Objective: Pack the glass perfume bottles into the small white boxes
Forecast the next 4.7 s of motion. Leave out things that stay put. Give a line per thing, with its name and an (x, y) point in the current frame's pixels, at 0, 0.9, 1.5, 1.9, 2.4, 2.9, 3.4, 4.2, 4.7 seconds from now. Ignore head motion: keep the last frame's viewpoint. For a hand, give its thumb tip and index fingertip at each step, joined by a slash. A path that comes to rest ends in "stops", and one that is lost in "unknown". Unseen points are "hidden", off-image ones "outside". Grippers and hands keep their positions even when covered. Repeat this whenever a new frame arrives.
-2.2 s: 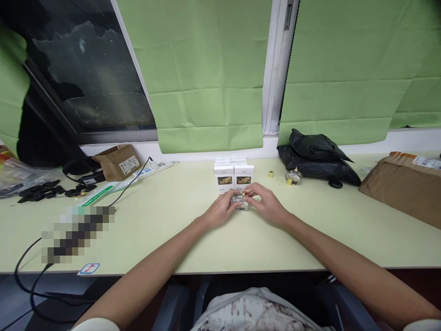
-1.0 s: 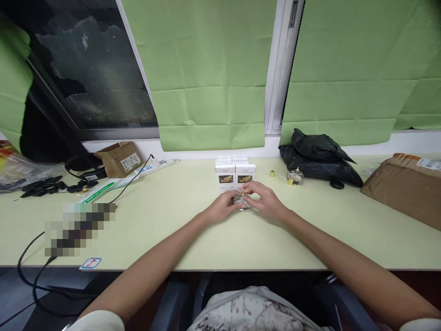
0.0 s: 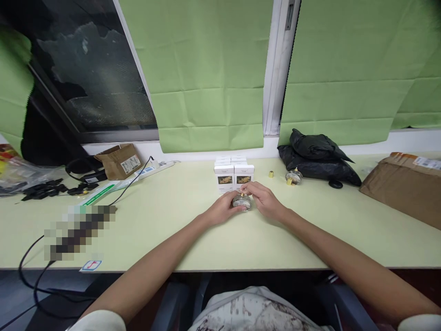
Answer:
right hand: (254, 195)/(242, 196) (253, 195)/(243, 197) (251, 195)/(243, 196) (248, 195)/(243, 197) (248, 194)/(242, 192) (249, 194)/(243, 192) (261, 182)/(258, 181) (267, 187)/(266, 177) (263, 185)/(266, 176)

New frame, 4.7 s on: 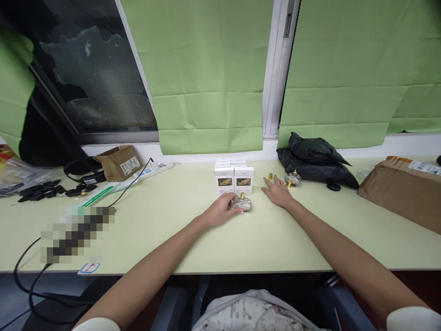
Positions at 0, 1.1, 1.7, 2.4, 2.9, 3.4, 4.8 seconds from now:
gold perfume bottle cap: (270, 177) (269, 178) (265, 186) (255, 195) stops
right hand: (263, 187)/(265, 178) (265, 187)/(266, 178) (268, 186)/(266, 182) (257, 195)/(261, 192) stops

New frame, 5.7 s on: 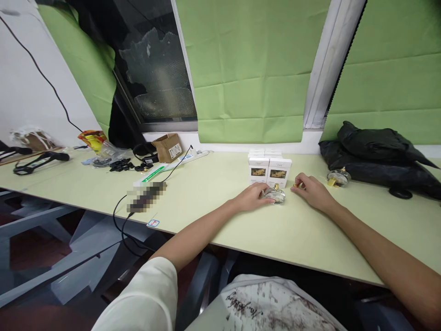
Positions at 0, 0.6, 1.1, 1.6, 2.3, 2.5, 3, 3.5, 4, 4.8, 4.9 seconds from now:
gold perfume bottle cap: (295, 187) (295, 187) (293, 183) (282, 183) (279, 186) stops
right hand: (293, 188)/(297, 186) (293, 188)/(299, 186) (292, 183)/(296, 182) (286, 184)/(284, 179) (283, 187)/(277, 184) stops

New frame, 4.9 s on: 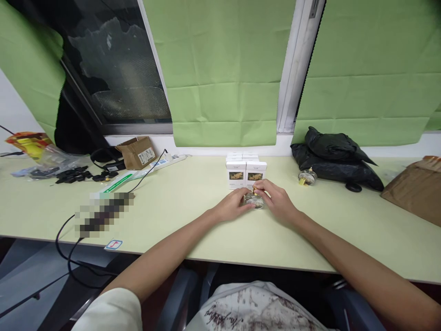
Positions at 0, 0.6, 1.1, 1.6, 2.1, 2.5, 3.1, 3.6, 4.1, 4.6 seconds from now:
left hand: (256, 206)/(253, 198) (256, 206)/(253, 199) (256, 205)/(253, 198) (255, 206)/(252, 199) (255, 205)/(253, 199) (254, 205)/(251, 198) (248, 195)/(249, 190) (231, 177)/(219, 163) (229, 176)/(221, 167) (244, 188)/(244, 190)
right hand: (259, 192)/(254, 191) (258, 191)/(255, 191) (258, 192)/(254, 193) (257, 193)/(254, 193) (257, 193)/(254, 193) (257, 193)/(254, 192) (261, 190)/(258, 189) stops

